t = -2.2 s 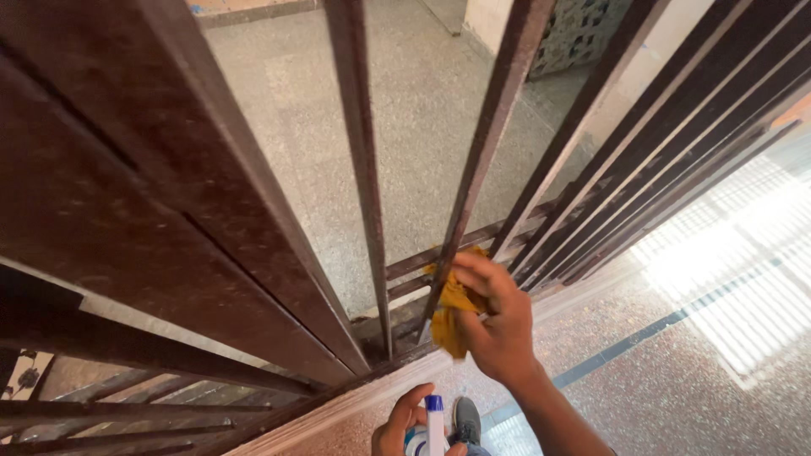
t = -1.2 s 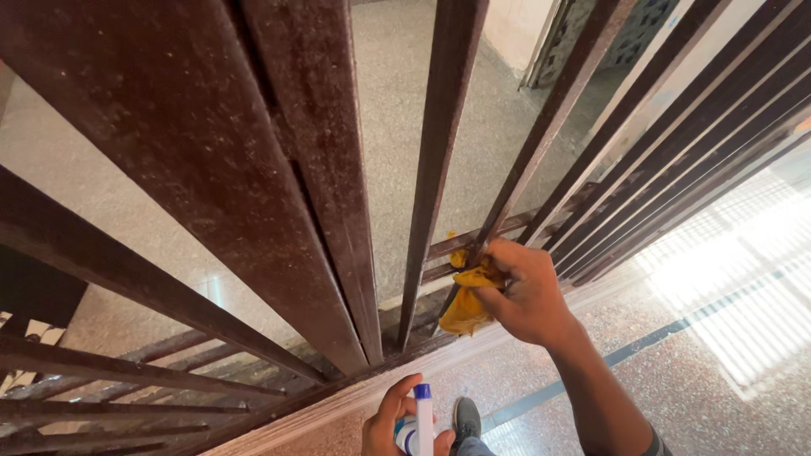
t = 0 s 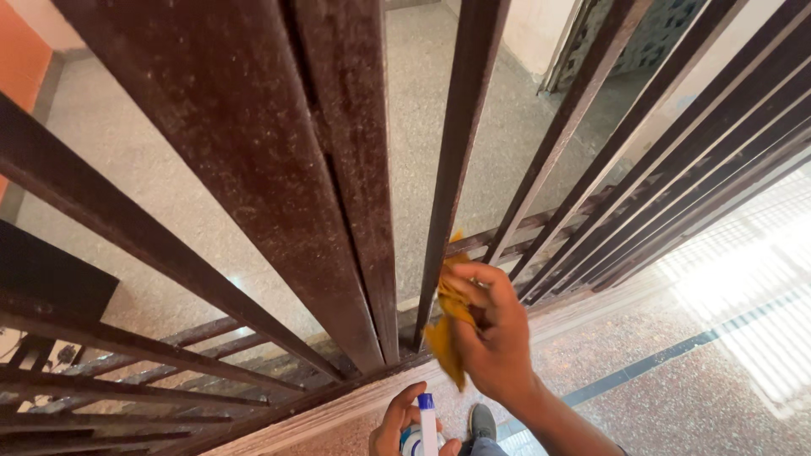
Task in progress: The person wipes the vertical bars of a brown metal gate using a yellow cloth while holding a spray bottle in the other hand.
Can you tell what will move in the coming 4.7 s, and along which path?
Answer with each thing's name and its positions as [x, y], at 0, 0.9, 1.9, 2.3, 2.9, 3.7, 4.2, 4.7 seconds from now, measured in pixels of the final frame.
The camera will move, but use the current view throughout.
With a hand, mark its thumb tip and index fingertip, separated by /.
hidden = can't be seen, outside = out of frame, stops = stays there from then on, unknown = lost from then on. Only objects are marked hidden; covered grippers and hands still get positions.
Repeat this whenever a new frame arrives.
yellow cloth: [450, 317] [443, 347] [438, 371] [447, 336] [445, 326] [459, 353] [444, 382] [463, 318]
spray bottle with blue nozzle: [422, 434] [408, 442] [405, 444] [417, 441] [419, 445] [421, 447] [428, 444] [421, 443]
left hand: [453, 436]/[420, 382] [437, 442]/[407, 387] [434, 439]/[397, 386] [446, 441]/[412, 386] [447, 441]/[413, 386] [449, 447]/[413, 387] outside/[427, 388] [449, 445]/[414, 384]
right hand: [455, 315]/[459, 267] [475, 343]/[466, 314] [460, 346]/[438, 352] [453, 344]/[456, 316] [438, 346]/[431, 326] [469, 345]/[461, 323] [469, 391]/[456, 391] [469, 344]/[467, 317]

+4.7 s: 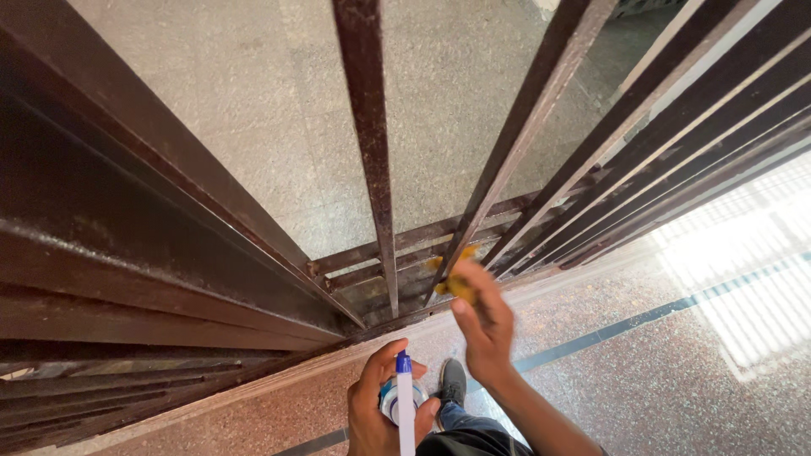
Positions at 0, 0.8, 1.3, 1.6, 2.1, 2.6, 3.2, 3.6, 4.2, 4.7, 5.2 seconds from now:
yellow cloth: [456, 279] [442, 297] [480, 267] [478, 279] [471, 282] [512, 261] [561, 252] [542, 253] [595, 215] [576, 239] [551, 256]
spray bottle with blue nozzle: [403, 399] [403, 400] [400, 396] [396, 395] [420, 381] [464, 364] [482, 352] [484, 351] [491, 355] stops
left hand: [431, 403]/[400, 341] [431, 402]/[403, 343] [427, 401]/[404, 339] [423, 400]/[401, 338] [445, 380]/[420, 325] [491, 367]/[459, 312] [507, 352]/[478, 299] [511, 357]/[484, 303] [514, 363]/[492, 305] stops
right hand: [460, 305]/[461, 278] [430, 297]/[438, 289] [466, 275]/[477, 269] [465, 287]/[475, 273] [472, 295]/[470, 277] [508, 281]/[509, 257] [554, 258]/[560, 242] [531, 258]/[540, 246] [572, 224]/[594, 214] [558, 255]/[576, 231] [540, 267]/[547, 242]

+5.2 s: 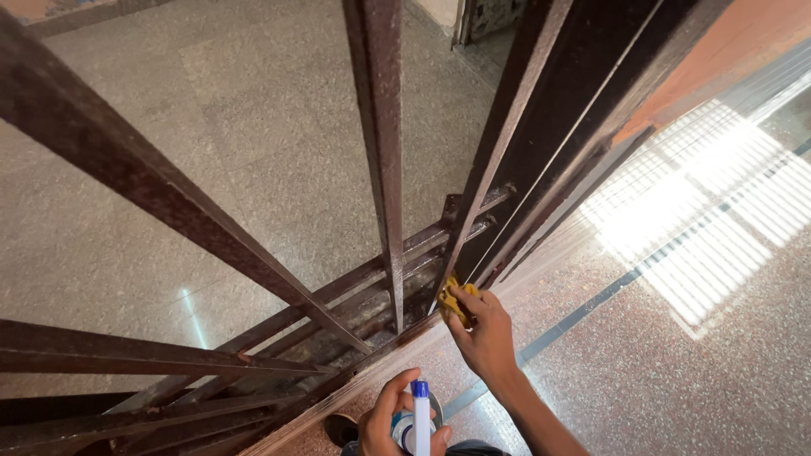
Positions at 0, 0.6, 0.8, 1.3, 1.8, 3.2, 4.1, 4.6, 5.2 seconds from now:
yellow cloth: [459, 300] [476, 285] [522, 233] [498, 232] [480, 251] [487, 306] [489, 253] [486, 259] [615, 277]
spray bottle with blue nozzle: [416, 426] [421, 425] [423, 424] [420, 415] [423, 413] [424, 414] [417, 403] [420, 402] [421, 408]
left hand: [440, 428]/[412, 370] [445, 430]/[419, 369] [446, 431]/[421, 370] [442, 425]/[416, 365] [449, 422]/[421, 365] stops
right hand: [450, 314]/[452, 287] [471, 298]/[478, 281] [508, 249]/[527, 234] [491, 252]/[504, 223] [493, 256]/[492, 245] [503, 271]/[499, 265] [490, 270]/[514, 211] [497, 277]/[519, 225] [660, 303]/[613, 268]

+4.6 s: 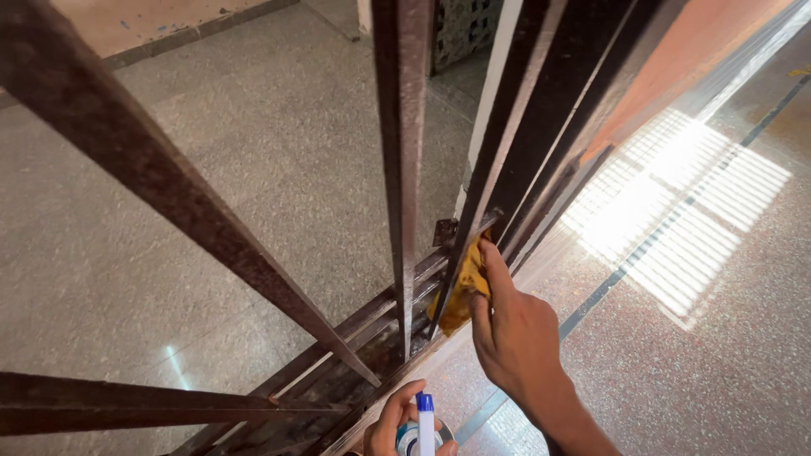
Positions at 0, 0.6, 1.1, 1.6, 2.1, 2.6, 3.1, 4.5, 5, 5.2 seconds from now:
yellow cloth: [464, 281] [579, 284] [461, 270] [481, 292] [446, 271] [450, 300] [427, 272] [423, 297] [435, 295] [408, 314]
left hand: [446, 444]/[417, 386] [451, 450]/[420, 392] [444, 447]/[411, 387] [441, 446]/[407, 389] [439, 443]/[406, 388] [436, 434]/[407, 386] [446, 444]/[409, 390] [422, 433]/[404, 386] [444, 436]/[406, 386] [442, 436]/[406, 388]
right hand: [476, 297]/[490, 245] [622, 303]/[576, 275] [475, 275]/[467, 257] [505, 285]/[487, 264] [450, 272]/[445, 290] [446, 300]/[440, 284] [415, 285]/[415, 268] [409, 303]/[406, 289] [422, 310]/[421, 302] [411, 336]/[402, 309]

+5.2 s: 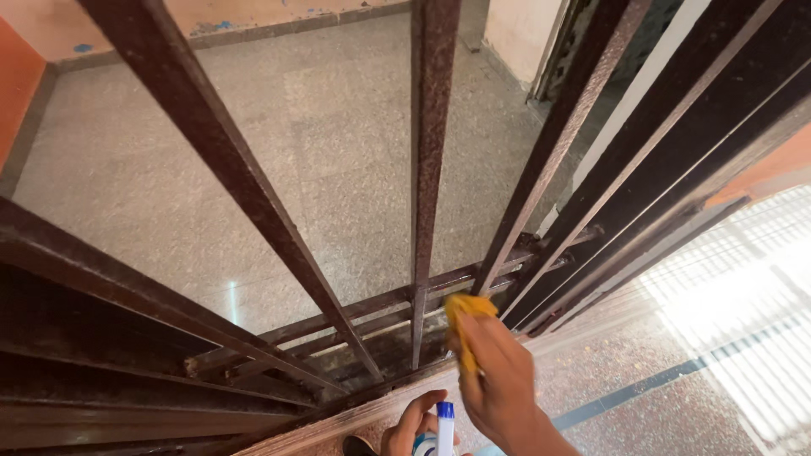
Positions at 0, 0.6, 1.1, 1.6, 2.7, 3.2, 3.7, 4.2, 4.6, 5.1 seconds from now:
yellow cloth: [466, 320] [493, 329] [559, 294] [542, 263] [541, 267] [524, 279] [515, 295] [525, 271] [529, 285] [501, 294]
left hand: [462, 452]/[436, 393] [459, 453]/[428, 391] [459, 455]/[433, 394] [456, 454]/[434, 392] [447, 442]/[434, 391] [445, 449]/[435, 395] [449, 448]/[439, 394] [447, 443]/[439, 390] [449, 434]/[438, 386] outside/[431, 395]
right hand: [464, 342]/[463, 314] [523, 327]/[510, 314] [624, 293]/[608, 267] [546, 260]/[550, 234] [530, 272]/[531, 263] [505, 289]/[505, 274] [504, 293]/[509, 287] [499, 270]/[517, 267] [567, 297]/[557, 286] [505, 311]/[507, 302]

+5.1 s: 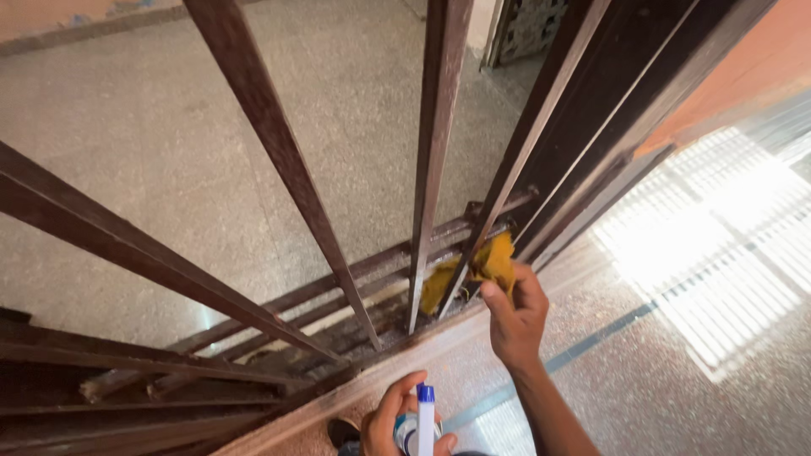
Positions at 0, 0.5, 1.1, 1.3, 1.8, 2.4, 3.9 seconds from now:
yellow cloth: [479, 267] [467, 302] [457, 302] [447, 301] [450, 305] [430, 325] [402, 338]
spray bottle with blue nozzle: [419, 428] [416, 431] [418, 431] [416, 430] [414, 433] [414, 434] [384, 446]
left hand: [446, 433]/[416, 372] [442, 436]/[413, 372] [446, 434]/[415, 369] [443, 437]/[412, 371] [442, 437]/[409, 371] [442, 440]/[412, 372] [414, 444]/[374, 385]
right hand: [484, 284]/[485, 274] [477, 308]/[467, 296] [462, 310]/[457, 317] [446, 323]/[442, 313] [444, 323]/[445, 314] [431, 338]/[431, 328] [403, 346]/[397, 345]

